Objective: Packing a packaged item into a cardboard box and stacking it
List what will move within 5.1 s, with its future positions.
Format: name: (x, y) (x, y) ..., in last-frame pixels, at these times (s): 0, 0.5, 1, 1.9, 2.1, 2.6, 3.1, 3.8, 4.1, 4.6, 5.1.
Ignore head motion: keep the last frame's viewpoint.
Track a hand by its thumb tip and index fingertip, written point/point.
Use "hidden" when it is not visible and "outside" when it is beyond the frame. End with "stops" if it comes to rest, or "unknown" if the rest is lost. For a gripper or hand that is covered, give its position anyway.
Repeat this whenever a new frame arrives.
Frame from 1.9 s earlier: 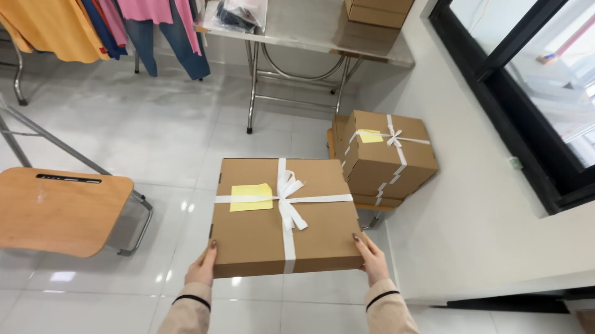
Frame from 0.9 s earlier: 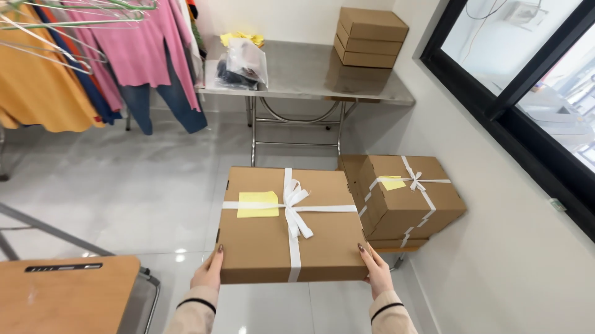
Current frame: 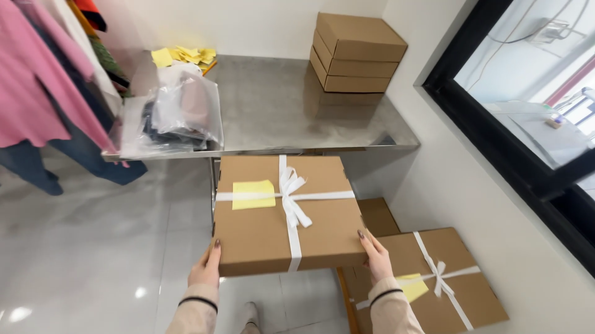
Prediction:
flat brown cardboard gift box: (288, 212) (291, 133) (282, 95) (276, 93) stops
yellow paper note: (254, 195) (266, 109) (262, 75) (258, 85) (258, 86) (250, 62) (218, 54) (188, 46) stops
white ribbon strip: (286, 196) (289, 114) (282, 78) (275, 78) stops
left hand: (217, 242)/(217, 246) (242, 138)/(238, 149) (252, 95)/(243, 110) (259, 91)/(247, 82) (257, 90)/(246, 81) (247, 73)/(239, 77) (214, 58)/(213, 62) (189, 43)/(185, 58) (210, 37)/(200, 45) (275, 82)/(271, 76) (270, 93)/(269, 83)
right hand: (360, 235)/(359, 229) (342, 135)/(343, 138) (322, 91)/(329, 98) (263, 84)/(268, 80) (263, 82)/(267, 81) (257, 54)/(259, 55) (259, 56)/(256, 55) (260, 63)/(257, 64) (270, 65)/(267, 64) (285, 82)/(285, 81) (274, 89)/(279, 90)

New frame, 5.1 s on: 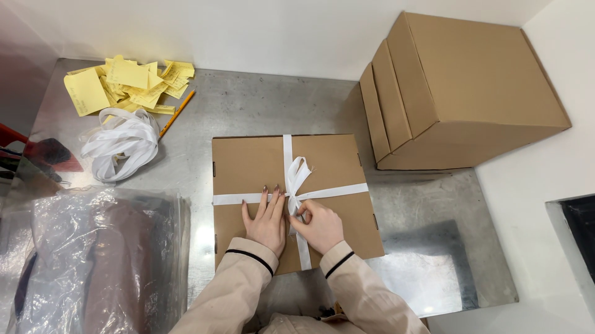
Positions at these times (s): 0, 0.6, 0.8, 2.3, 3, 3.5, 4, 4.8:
white ribbon strip: (294, 198) (295, 199) (295, 197) (290, 186) (291, 195) (291, 190) stops
left hand: (282, 215)/(283, 194) (286, 216)/(283, 191) (287, 217)/(283, 191) (292, 205)/(289, 183) (287, 203)/(284, 192) (263, 159)/(251, 148) (282, 200)/(277, 194) (291, 200)/(291, 192)
right hand: (291, 219)/(300, 217) (300, 211)/(298, 214) (306, 202)/(307, 209) (312, 160)/(305, 162) (301, 203)/(300, 194) (290, 199)/(296, 193) (337, 149)/(335, 148) (302, 201)/(303, 195)

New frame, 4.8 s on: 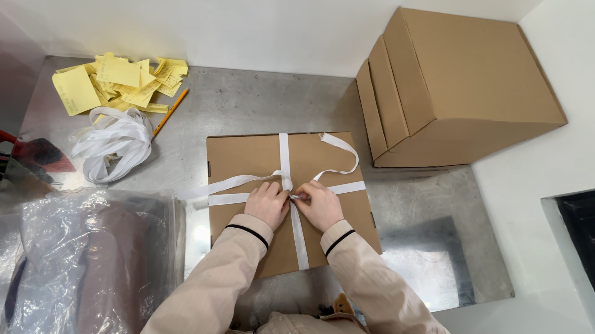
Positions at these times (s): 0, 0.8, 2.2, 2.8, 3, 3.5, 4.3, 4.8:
left hand: (285, 201)/(286, 193) (287, 198)/(284, 200) (279, 189)/(280, 193) (279, 191)/(279, 193) (279, 190)/(279, 194) (277, 191)/(277, 194) (275, 191)/(276, 194) (270, 189)/(270, 193)
right hand: (297, 202)/(298, 196) (299, 203)/(299, 200) (301, 194)/(304, 185) (292, 192)/(291, 191) (292, 192)/(292, 194) stops

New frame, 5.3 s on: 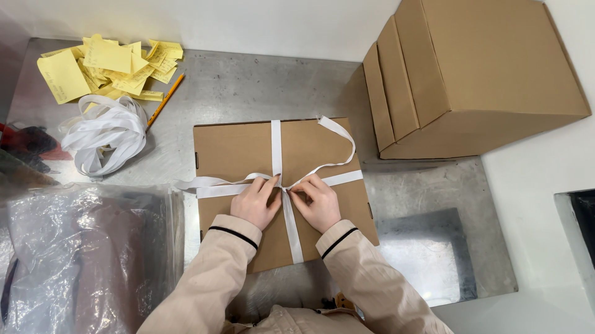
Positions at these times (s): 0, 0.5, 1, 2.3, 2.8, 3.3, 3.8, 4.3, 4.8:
white ribbon strip: (284, 187) (283, 189) (284, 190) (276, 184) (271, 185) (272, 190) stops
left hand: (278, 193)/(277, 178) (280, 193)/(276, 188) (279, 190)/(275, 192) (264, 184)/(264, 182) (263, 188)/(263, 186) (268, 196)/(263, 185) (266, 193)/(263, 193) (270, 198)/(266, 191) (267, 191)/(265, 189)
right hand: (292, 192)/(292, 191) (289, 195)/(289, 190) (291, 195)/(292, 193) (288, 193)/(290, 188) (281, 190)/(283, 190) (280, 197)/(283, 196) stops

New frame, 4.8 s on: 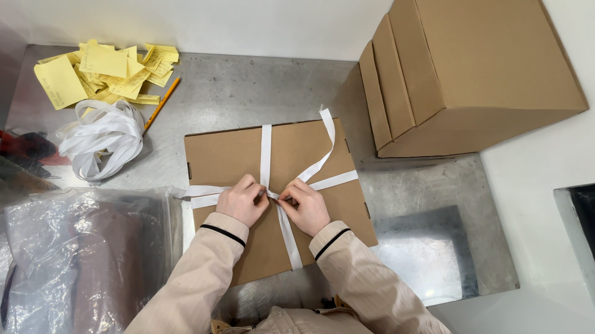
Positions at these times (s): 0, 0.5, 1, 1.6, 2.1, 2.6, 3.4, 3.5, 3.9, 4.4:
white ribbon strip: (271, 194) (269, 190) (264, 188) (265, 185) (267, 184) (268, 183) (271, 190) (271, 190) (267, 183) (258, 184)
left hand: (264, 193)/(262, 191) (259, 192)/(259, 189) (259, 193)/(259, 189) (269, 195)/(261, 179) (266, 190)/(258, 183) (267, 189)/(262, 185) (266, 193)/(266, 198) (261, 191)/(265, 198) (243, 178)/(252, 180) (143, 160)/(171, 143)
right hand: (279, 202)/(282, 201) (280, 199)/(282, 198) (273, 191)/(271, 187) (274, 184)/(272, 185) (274, 184)/(274, 185) (276, 188)/(273, 182) (281, 195)/(282, 189) (280, 195)/(282, 189) (282, 193)/(285, 186) (286, 191)/(290, 187)

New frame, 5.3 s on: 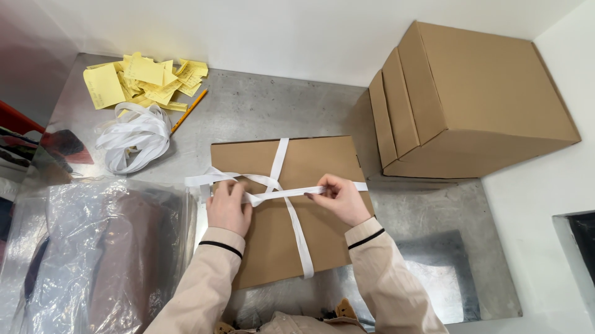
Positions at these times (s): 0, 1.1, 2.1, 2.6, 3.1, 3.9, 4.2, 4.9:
white ribbon strip: (271, 195) (268, 201) (275, 202) (282, 202) (272, 205) (264, 196) (270, 191) (276, 211)
left hand: (247, 205)/(244, 190) (254, 210)/(251, 200) (255, 209)/(253, 203) (254, 213)/(252, 206) (254, 213)/(256, 207) (253, 212)/(258, 202) (254, 216)/(258, 208) (264, 221)/(263, 216)
right hand: (310, 198)/(314, 193) (281, 184)/(282, 181) (315, 220)/(325, 221) (356, 237)/(353, 228) (394, 229)/(408, 221) (264, 171)/(267, 174) (291, 97)/(293, 100) (294, 212)/(283, 191)

